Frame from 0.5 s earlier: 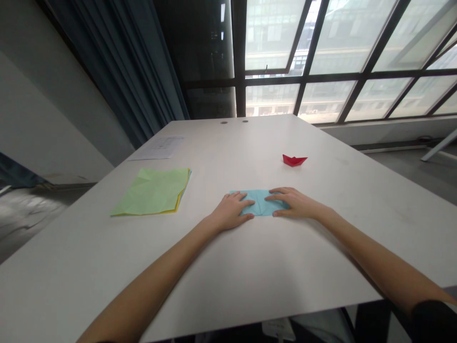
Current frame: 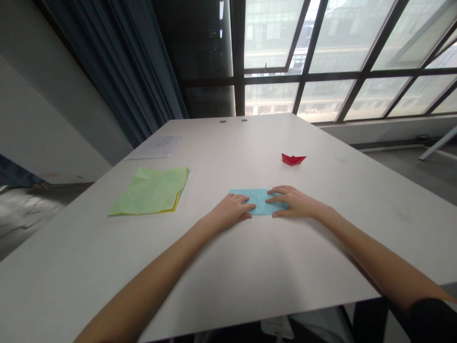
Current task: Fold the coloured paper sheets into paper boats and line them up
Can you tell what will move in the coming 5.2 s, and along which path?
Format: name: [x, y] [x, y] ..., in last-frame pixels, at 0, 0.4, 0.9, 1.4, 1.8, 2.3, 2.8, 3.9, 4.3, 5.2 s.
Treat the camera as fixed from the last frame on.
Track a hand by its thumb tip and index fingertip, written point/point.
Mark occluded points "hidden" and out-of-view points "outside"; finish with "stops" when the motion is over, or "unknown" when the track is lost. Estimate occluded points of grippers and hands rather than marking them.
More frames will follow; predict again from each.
light blue paper sheet: [259, 202] [259, 201] [259, 190] [260, 195] [260, 194] [260, 193] [260, 196] [253, 200] stops
left hand: [251, 216]/[255, 208] [247, 207]/[243, 207] [236, 185]/[238, 180] [238, 190]/[241, 180] [236, 183]/[238, 179] [236, 183]/[237, 178] [235, 185]/[237, 180] [232, 193]/[237, 189] [249, 206]/[250, 199] [246, 216]/[242, 192]
right hand: [274, 217]/[265, 203] [274, 212]/[266, 204] [284, 183]/[278, 178] [283, 185]/[278, 177] [283, 185]/[279, 177] [284, 184]/[279, 177] [282, 185]/[278, 179] [261, 215]/[252, 214] [260, 215]/[252, 215] unknown

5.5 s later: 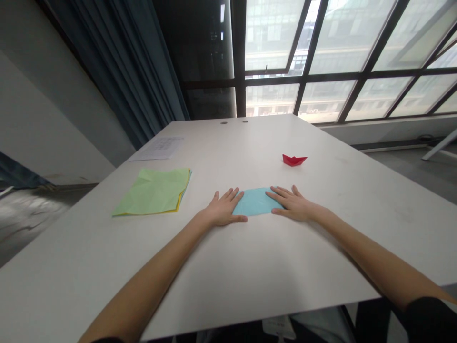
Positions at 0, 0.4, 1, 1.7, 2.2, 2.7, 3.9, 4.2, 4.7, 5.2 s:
left hand: [247, 220]/[244, 193] [247, 207]/[248, 198] [245, 201]/[240, 197] [247, 206]/[247, 198] [262, 213]/[253, 214] [254, 213]/[252, 213] [232, 200]/[225, 200] [233, 195]/[230, 193] [235, 194]/[230, 191] [226, 195]/[228, 194]
right hand: [273, 212]/[266, 193] [271, 203]/[267, 198] [265, 215]/[260, 209] [267, 204]/[267, 196] [263, 207]/[265, 202] [262, 207]/[263, 203] [272, 205]/[265, 200] [272, 204]/[266, 198] [279, 193]/[287, 167] [282, 193]/[277, 192]

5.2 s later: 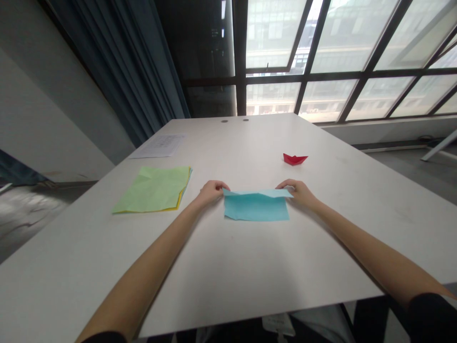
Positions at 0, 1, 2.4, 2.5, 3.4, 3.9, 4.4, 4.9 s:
left hand: [226, 193]/[228, 192] [254, 218]/[257, 199] [240, 222]/[235, 190] [239, 222]/[234, 189] [233, 208]/[235, 186] [229, 204]/[226, 187] [223, 201]/[225, 188] [225, 200]/[228, 190]
right hand: [282, 191]/[277, 190] [270, 214]/[261, 202] [271, 215]/[266, 190] [273, 219]/[265, 190] [283, 180]/[282, 186] [288, 181]/[287, 186] [283, 194]/[281, 188] [282, 196]/[283, 190]

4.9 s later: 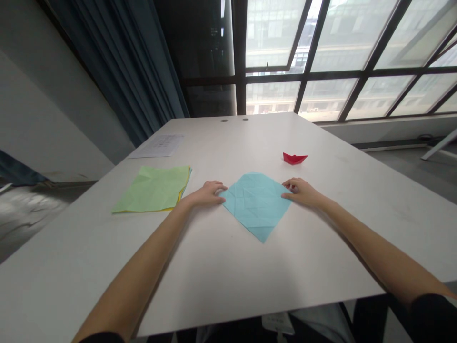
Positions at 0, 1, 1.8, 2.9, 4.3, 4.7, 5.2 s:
left hand: [224, 200]/[228, 190] [220, 195]/[223, 195] [219, 195]/[225, 196] [241, 217]/[244, 203] [259, 206]/[259, 205] [259, 218]/[256, 220] [261, 224]/[257, 227]
right hand: [282, 195]/[283, 189] [288, 191]/[284, 188] [286, 193]/[277, 193] [266, 224]/[260, 222] [266, 203]/[265, 205] [267, 211]/[257, 208] [268, 217]/[259, 195]

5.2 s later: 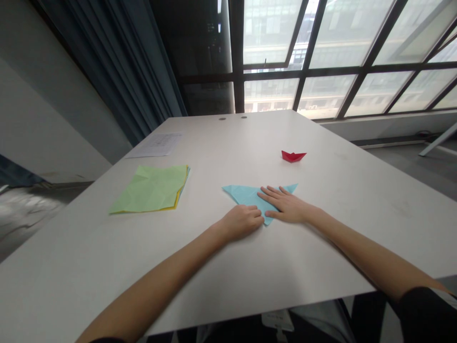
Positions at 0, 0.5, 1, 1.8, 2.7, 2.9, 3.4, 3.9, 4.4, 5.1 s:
light blue paper sheet: [258, 200] [259, 203] [260, 203] [259, 203] [270, 194] [272, 195] [257, 198] [254, 195] [255, 194] [258, 189]
left hand: [260, 223]/[256, 225] [253, 207]/[250, 193] [253, 207]/[240, 188] unknown

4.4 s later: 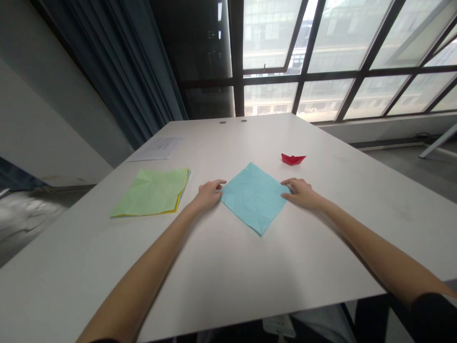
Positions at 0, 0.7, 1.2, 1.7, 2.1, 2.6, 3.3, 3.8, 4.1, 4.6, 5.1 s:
left hand: [220, 192]/[226, 183] [223, 194]/[230, 192] [226, 192]/[232, 191] [253, 215]/[255, 206] [254, 216]/[256, 206] [253, 214]/[250, 202] [253, 214]/[250, 203] [246, 217]/[246, 204] [252, 206]/[254, 198] [248, 202]/[243, 199] [244, 200]/[243, 191]
right hand: [283, 193]/[282, 185] [284, 188]/[281, 175] [280, 185]/[279, 167] [280, 193]/[272, 191] [270, 206]/[262, 208] [268, 220]/[260, 225] [269, 220]/[260, 227] [273, 223]/[261, 227] [272, 223]/[260, 227] [271, 224]/[261, 227] [268, 224]/[261, 227]

